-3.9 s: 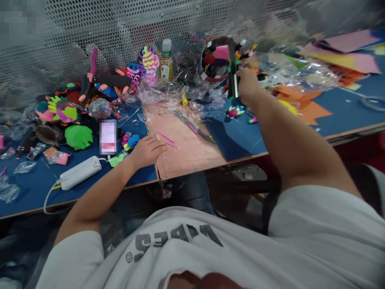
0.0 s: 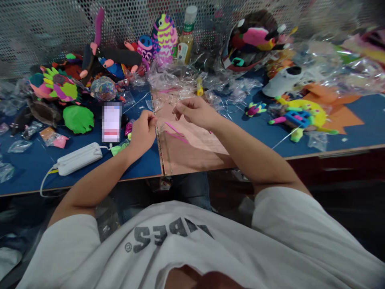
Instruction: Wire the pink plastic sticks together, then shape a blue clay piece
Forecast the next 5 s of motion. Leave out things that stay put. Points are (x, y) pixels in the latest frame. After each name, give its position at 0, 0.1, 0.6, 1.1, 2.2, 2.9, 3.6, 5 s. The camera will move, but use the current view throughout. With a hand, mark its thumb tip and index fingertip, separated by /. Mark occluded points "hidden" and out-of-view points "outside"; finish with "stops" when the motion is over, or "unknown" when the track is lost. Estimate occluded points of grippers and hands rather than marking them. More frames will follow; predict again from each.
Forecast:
thin silver wire: (165, 116) (164, 116) (163, 120) (163, 113) (161, 128) (161, 132) (167, 124) (164, 119)
left hand: (155, 119)/(154, 121) (152, 115)/(151, 119) (158, 121)/(155, 123) (156, 109)/(157, 117) (163, 120)/(162, 120) (165, 120)/(164, 123) (172, 123)/(164, 123) (161, 116)/(158, 117)
right hand: (172, 105)/(177, 118) (174, 100)/(175, 117) (166, 103)/(167, 114) (172, 115)/(169, 112) (160, 129)/(165, 137) (158, 135)/(161, 138) (165, 121)/(169, 127) (166, 122)/(170, 129)

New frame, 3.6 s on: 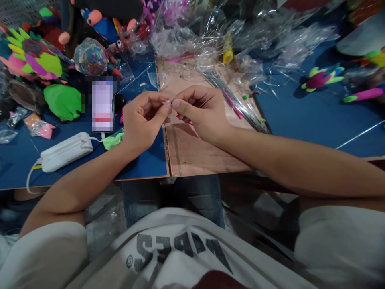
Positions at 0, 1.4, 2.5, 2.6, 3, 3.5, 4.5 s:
thin silver wire: (171, 103) (166, 95) (173, 112) (172, 110) (173, 108) (172, 114) (174, 111)
left hand: (179, 101)/(168, 103) (161, 88)/(158, 92) (175, 111)/(169, 117) (175, 108)/(168, 115) (175, 105)/(166, 109) (178, 106)/(168, 108) (172, 118)/(175, 124)
right hand: (168, 98)/(174, 109) (170, 99)/(177, 112) (169, 123)/(175, 126) (165, 122)/(174, 124) (162, 117)/(176, 121) (163, 108)/(176, 122) (165, 112)/(178, 122)

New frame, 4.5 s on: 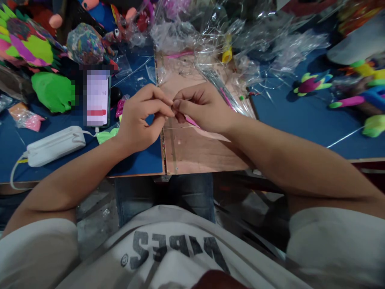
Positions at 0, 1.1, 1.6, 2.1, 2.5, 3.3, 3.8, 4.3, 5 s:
thin silver wire: (173, 107) (168, 107) (169, 102) (175, 107) (173, 109) (175, 114) (174, 111) (175, 115) (176, 107)
left hand: (170, 115)/(173, 121) (177, 106)/(163, 105) (174, 97)/(166, 101) (174, 105)/(165, 108) (172, 109)/(166, 112) (171, 101)/(163, 109) (173, 106)/(166, 113) (175, 112)/(166, 121) (166, 104)/(173, 103)
right hand: (163, 108)/(175, 119) (161, 112)/(172, 114) (165, 107)/(175, 110) (166, 115)/(176, 115) (165, 121)/(175, 119) (171, 108)/(170, 99) (166, 122)/(171, 110) (168, 124)/(172, 121) (172, 106)/(178, 105)

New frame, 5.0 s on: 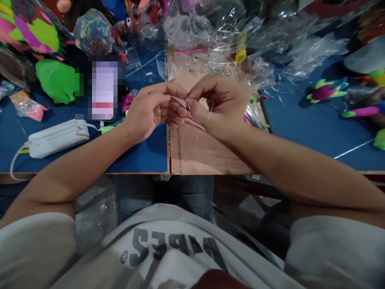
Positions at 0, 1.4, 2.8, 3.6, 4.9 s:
thin silver wire: (188, 104) (186, 104) (185, 98) (184, 99) (183, 96)
left hand: (177, 100)/(184, 99) (180, 109)/(179, 106) (187, 106)/(175, 110) (187, 98)/(178, 101) (180, 105)/(173, 114)
right hand: (184, 102)/(189, 102) (176, 107)/(185, 107) (173, 110)/(187, 109) (175, 103)/(186, 108) (183, 96)/(189, 108)

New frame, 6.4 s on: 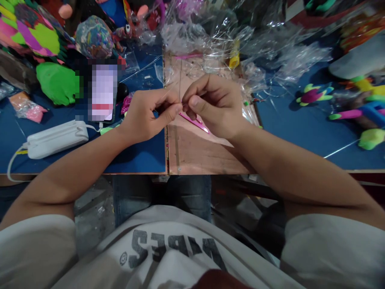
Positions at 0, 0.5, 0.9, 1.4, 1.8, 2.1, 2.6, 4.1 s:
thin silver wire: (181, 100) (187, 110) (184, 111) (184, 112) (183, 110) (183, 110) (180, 108) (182, 92)
left hand: (184, 110)/(171, 116) (175, 112)/(172, 116) (175, 112)/(171, 116) (175, 109)/(172, 113) (177, 111)/(173, 112) (176, 112)/(171, 116) (175, 114)/(171, 117) (182, 106)/(181, 106)
right hand: (187, 99)/(187, 107) (173, 102)/(185, 108) (173, 110)/(182, 111) (173, 106)/(181, 110) (170, 107)/(180, 111) (169, 108)/(181, 112) (168, 107)/(178, 113) (198, 86)/(197, 95)

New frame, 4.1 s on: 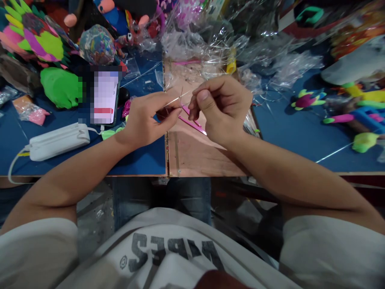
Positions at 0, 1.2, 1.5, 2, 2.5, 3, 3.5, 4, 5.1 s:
thin silver wire: (182, 97) (175, 100) (172, 99) (174, 102) (170, 101) (164, 94) (168, 100) (174, 100) (178, 98)
left hand: (181, 111)/(180, 110) (166, 105)/(176, 99) (171, 118)/(181, 91) (181, 95)/(176, 99) (175, 92)/(173, 99) (164, 85)/(168, 93) (172, 85)/(169, 97) (177, 95)/(172, 100) (178, 98)/(171, 97)
right hand: (197, 92)/(196, 100) (186, 129)/(189, 100) (196, 116)/(189, 107) (196, 113)/(187, 107) (193, 106)/(183, 106) (193, 101)/(184, 102) (194, 100)/(185, 104) (195, 98)/(186, 100) (190, 92)/(187, 90)

